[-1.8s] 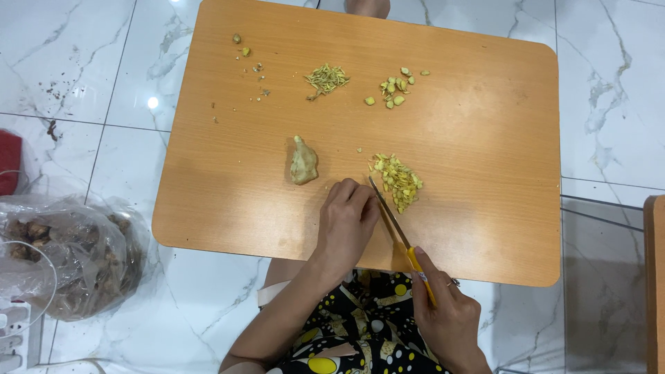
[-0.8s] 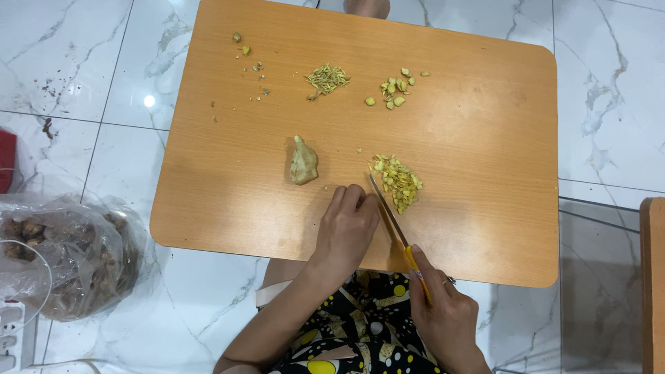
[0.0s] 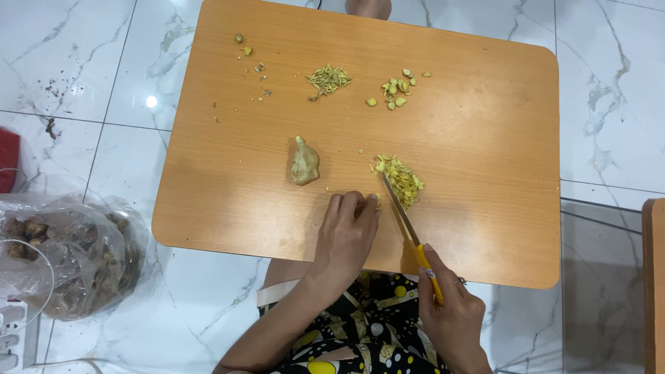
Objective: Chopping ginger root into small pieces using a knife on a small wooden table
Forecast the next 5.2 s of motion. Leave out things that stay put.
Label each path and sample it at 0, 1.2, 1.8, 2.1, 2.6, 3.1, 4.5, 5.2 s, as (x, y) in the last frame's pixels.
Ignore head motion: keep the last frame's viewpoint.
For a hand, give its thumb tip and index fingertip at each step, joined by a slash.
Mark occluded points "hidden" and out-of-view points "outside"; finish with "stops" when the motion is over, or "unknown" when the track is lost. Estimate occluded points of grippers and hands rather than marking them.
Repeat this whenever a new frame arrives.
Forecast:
yellow-handled knife: (416, 241) (402, 239) (405, 239) (411, 241) (405, 246) stops
right hand: (425, 274)/(430, 248) (414, 270)/(417, 242) (418, 270)/(421, 244) (421, 274)/(426, 246) (416, 279)/(420, 251) (411, 271)/(416, 244) (414, 280)/(422, 253) (414, 277)/(418, 250)

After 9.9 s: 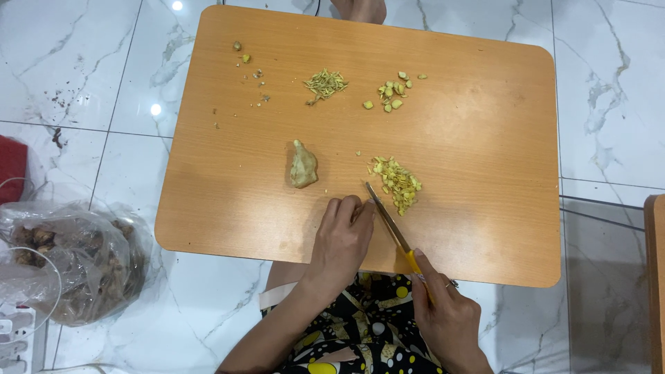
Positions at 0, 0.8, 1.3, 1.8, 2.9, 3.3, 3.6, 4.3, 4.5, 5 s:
yellow-handled knife: (405, 246) (413, 245) (412, 250) (407, 249) (414, 248) (412, 251) (414, 257) (415, 244) (410, 242) (407, 244)
left hand: (372, 214)/(372, 201) (372, 221)/(376, 200) (379, 210)/(377, 215) (376, 100)/(378, 101) (376, 189)/(378, 186) (365, 192)/(372, 184) (366, 194)/(369, 186) (371, 198)/(369, 192) (368, 195)/(372, 186) (367, 199)/(370, 192)
right hand: (417, 279)/(423, 252) (422, 281)/(430, 253) (422, 287)/(430, 259) (415, 285)/(422, 257) (421, 287)/(432, 258) (421, 287)/(429, 258) (423, 292)/(432, 263) (426, 279)/(433, 251) (421, 276)/(427, 248) (420, 274)/(421, 249)

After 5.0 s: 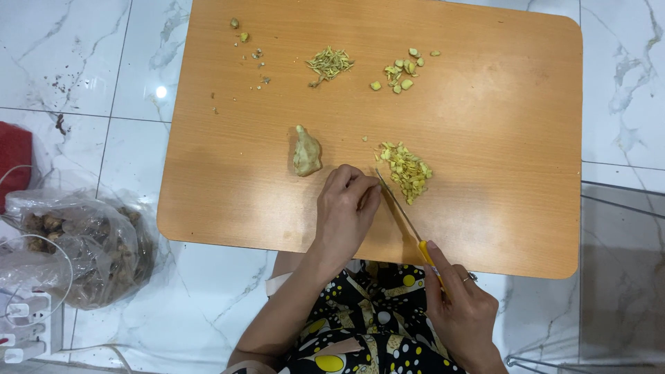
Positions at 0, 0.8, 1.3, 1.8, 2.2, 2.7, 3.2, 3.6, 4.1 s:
right hand: (432, 268)/(433, 243) (432, 266)/(435, 240) (426, 271)/(432, 243) (428, 272)/(433, 246) (423, 267)/(427, 240) (430, 272)/(436, 247) (427, 275)/(433, 248) (427, 278)/(431, 251) (419, 264)/(422, 237)

